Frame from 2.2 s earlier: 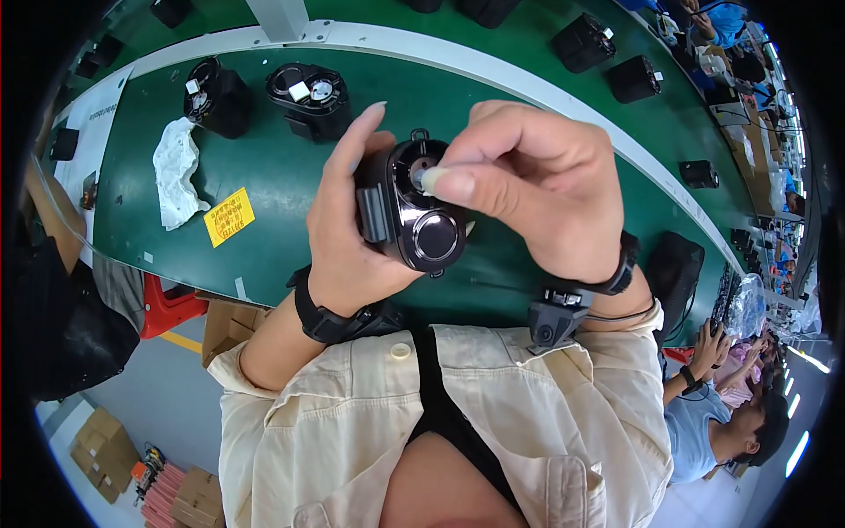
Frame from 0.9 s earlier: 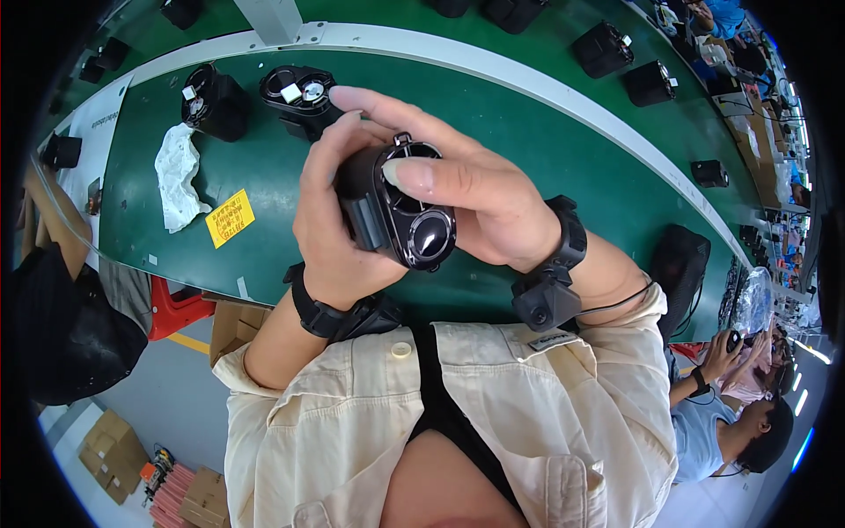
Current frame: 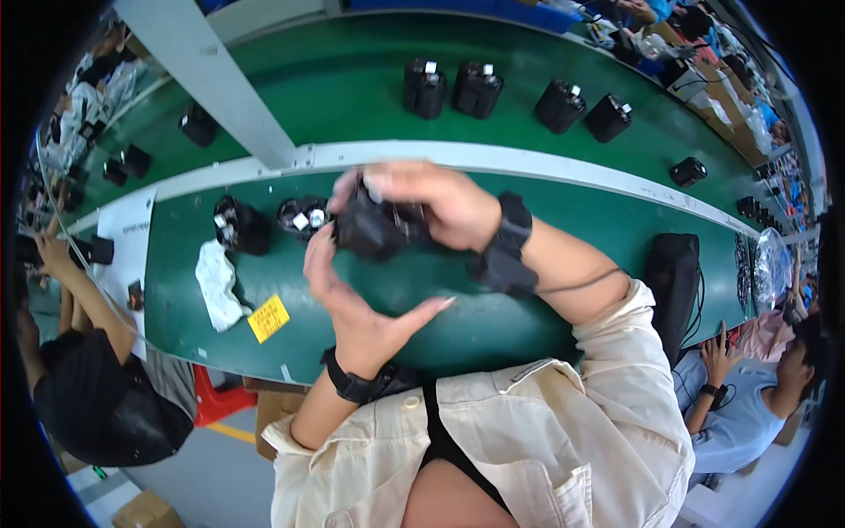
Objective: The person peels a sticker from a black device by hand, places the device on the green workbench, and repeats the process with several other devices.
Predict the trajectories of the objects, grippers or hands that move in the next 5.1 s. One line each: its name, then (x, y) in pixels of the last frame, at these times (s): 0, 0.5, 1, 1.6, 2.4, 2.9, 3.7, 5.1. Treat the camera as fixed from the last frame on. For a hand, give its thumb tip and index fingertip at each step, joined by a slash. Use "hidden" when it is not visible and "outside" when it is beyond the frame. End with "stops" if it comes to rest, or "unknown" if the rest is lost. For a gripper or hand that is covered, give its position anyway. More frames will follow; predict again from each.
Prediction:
black handheld fan device: (379, 220) (381, 98) stops
black handheld fan device: (609, 117) (609, 117) (634, 126) (422, 294) (399, 273) (392, 290) stops
left hand: (430, 284)/(336, 235) (408, 286)/(331, 241) (411, 287)/(345, 239) (457, 349)/(402, 226) (414, 272)/(354, 237) (414, 278)/(340, 252) (417, 277)/(343, 251) (414, 283)/(344, 256)
right hand: (378, 167)/(345, 170) (356, 60)/(362, 42) (619, 127)/(658, 105) (461, 315)/(419, 248) (406, 245)/(404, 224) (414, 260)/(388, 231) (406, 246)/(377, 214) (387, 252)/(341, 235)

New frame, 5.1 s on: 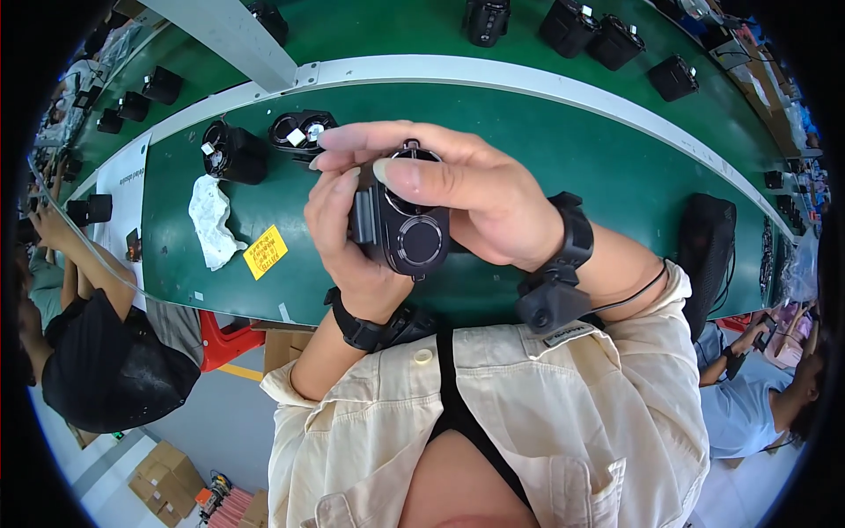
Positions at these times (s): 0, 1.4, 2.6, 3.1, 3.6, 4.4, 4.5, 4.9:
black handheld fan device: (403, 211) (381, 23) (555, 35) stops
black handheld fan device: (615, 42) (615, 42) (460, 242) (416, 261) (435, 229) (430, 231) stops
left hand: (428, 213)/(342, 178) (446, 228)/(339, 173) (478, 308)/(459, 159) (437, 340)/(454, 197) (473, 288)/(442, 172) (455, 233)/(388, 175) (460, 233)/(390, 171) (450, 232)/(385, 182)
right hand: (392, 168)/(336, 152) outside (492, 309)/(436, 191) (468, 277)/(432, 240) (451, 203)/(465, 196) (429, 200)/(390, 162) (436, 197)/(401, 153) (423, 213)/(397, 177)

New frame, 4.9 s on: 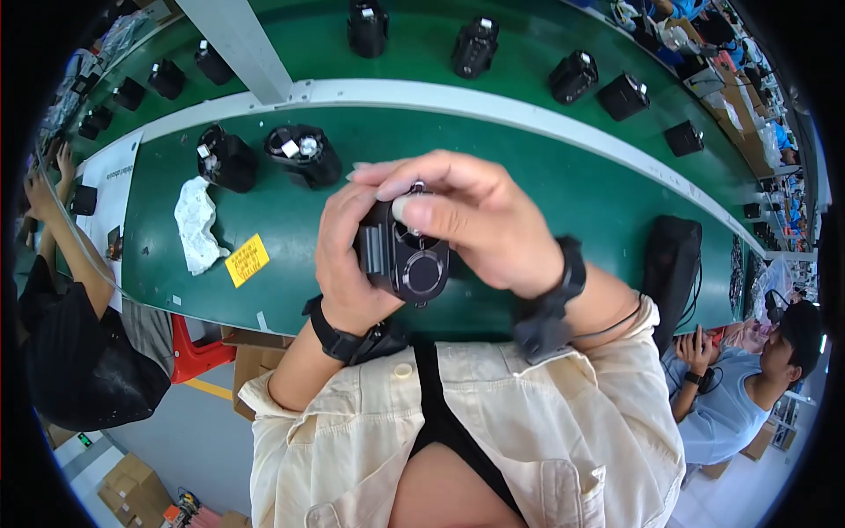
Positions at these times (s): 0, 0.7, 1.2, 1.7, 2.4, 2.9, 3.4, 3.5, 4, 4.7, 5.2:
black handheld fan device: (405, 247) (398, 233) (399, 234) (408, 236) (405, 249) (398, 216) (376, 39) (432, 47) stops
black handheld fan device: (623, 96) (623, 96) (623, 96) (623, 96) (623, 96) (623, 96) (623, 96) (623, 96) (670, 129) (426, 274) (431, 253)
left hand: (426, 249)/(372, 197) (423, 239)/(366, 186) (422, 239)/(365, 190) (426, 240)/(372, 189) (431, 252)/(366, 195) (421, 236)/(352, 175) (415, 242)/(359, 185) (410, 242)/(357, 186) (407, 234)/(368, 181) (455, 329)/(429, 187) (457, 271)/(398, 169)
right hand: (406, 224)/(385, 192) (442, 227)/(425, 189) (436, 230)/(425, 190) (448, 218)/(439, 189) (418, 193)/(373, 165) (392, 144)/(354, 152) (364, 9)/(379, 5) outside (648, 122)/(671, 118) (484, 279)/(474, 242) (473, 246)/(476, 228)

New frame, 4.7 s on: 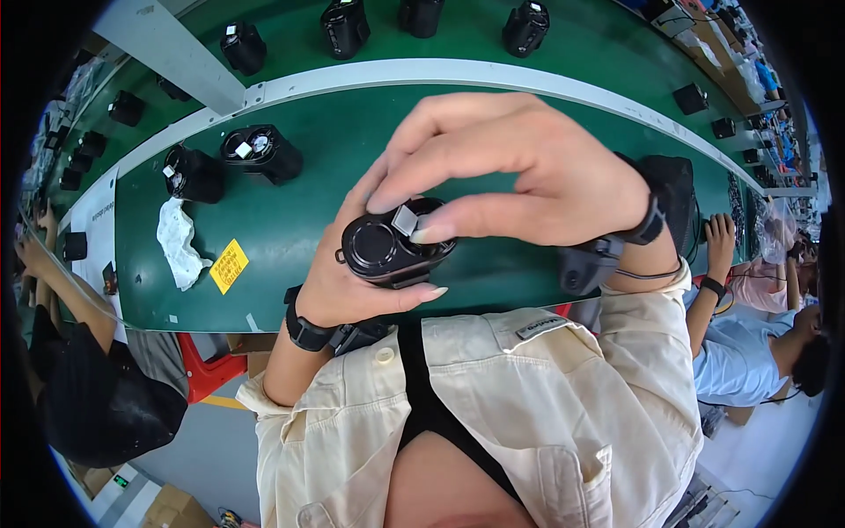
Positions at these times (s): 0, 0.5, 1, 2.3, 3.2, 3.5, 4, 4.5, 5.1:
black handheld fan device: (396, 243) (395, 219) (395, 204) (397, 214) (393, 221) (384, 213) (377, 214) (371, 204) (389, 37)
left hand: (434, 296)/(385, 154) (429, 235)/(343, 141) (401, 206)/(318, 136) (425, 231)/(338, 136) (422, 235)/(342, 145) (415, 221)/(323, 145) (410, 219)/(311, 150) (405, 215)/(305, 154) (414, 215)/(301, 147)
right hand: (440, 235)/(419, 195) (427, 202)/(427, 182) (448, 185)/(447, 180) (435, 185)/(417, 156) (417, 196)/(394, 183) (396, 179)/(355, 168) (390, 185)/(347, 168) (387, 162)/(345, 167) (381, 27)/(392, 19)

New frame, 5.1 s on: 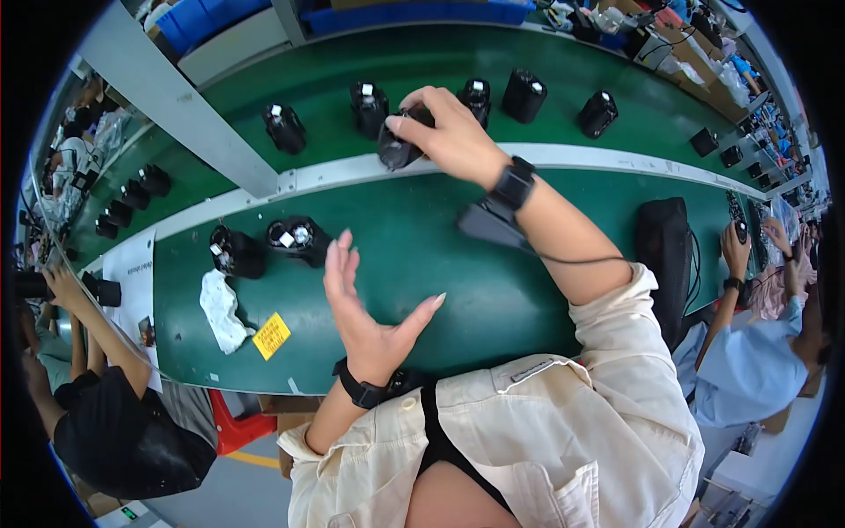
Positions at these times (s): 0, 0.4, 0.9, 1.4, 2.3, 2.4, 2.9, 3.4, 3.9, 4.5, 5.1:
black handheld fan device: (403, 137) (424, 130) (452, 121) (479, 114) stops
black handheld fan device: (704, 141) (704, 141) (704, 141) (722, 150) (440, 317) (443, 317) (411, 278) (400, 282) (395, 300) (389, 293) (366, 298)
left hand: (435, 293)/(339, 240) (405, 288)/(329, 244) (386, 276)/(326, 238) (385, 270)/(324, 231) (461, 373)/(431, 246) (465, 370)/(431, 245) (438, 284)/(379, 247) (432, 284)/(364, 259) (438, 299)/(353, 268) (428, 293)/(350, 267) (427, 294)/(338, 264)
right hand: (394, 126)/(403, 114) (404, 88)/(407, 86) (365, 95)/(360, 56) (711, 134)/(719, 145) (470, 318)/(432, 289) (458, 311)/(445, 292) (425, 251)/(438, 257) (410, 246)/(390, 241) (408, 277)/(374, 270) (402, 267)/(368, 261) (406, 267)/(370, 250)

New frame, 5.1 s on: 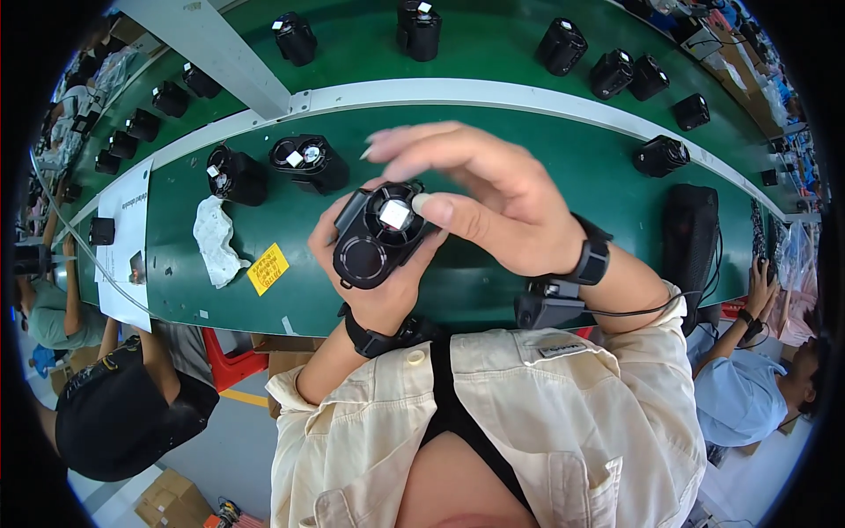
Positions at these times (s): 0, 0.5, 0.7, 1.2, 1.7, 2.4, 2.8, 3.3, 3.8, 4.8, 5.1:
black handheld fan device: (380, 234) (403, 233) (399, 228) (409, 186) (532, 29) stops
black handheld fan device: (419, 29) (419, 29) (419, 29) (419, 29) (419, 29) (407, 241) (390, 241) (381, 245) (379, 241) (391, 251) (402, 246)
left hand: (446, 237)/(348, 194) (450, 242)/(365, 195) (449, 243)/(362, 193) (442, 228)/(358, 175) (427, 222)/(337, 173) (456, 269)/(405, 171) (445, 232)/(369, 171) (448, 242)/(370, 180) (433, 232)/(356, 188) (448, 246)/(353, 195) (446, 243)/(355, 195)
right hand: (439, 198)/(393, 174) (452, 218)/(443, 198) (452, 217)/(443, 194) (419, 224)/(399, 146) (495, 25)/outside (462, 258)/(405, 200) (433, 228)/(437, 200) (420, 208)/(422, 190) (434, 217)/(430, 198) (407, 205)/(382, 177) (408, 219)/(374, 193)

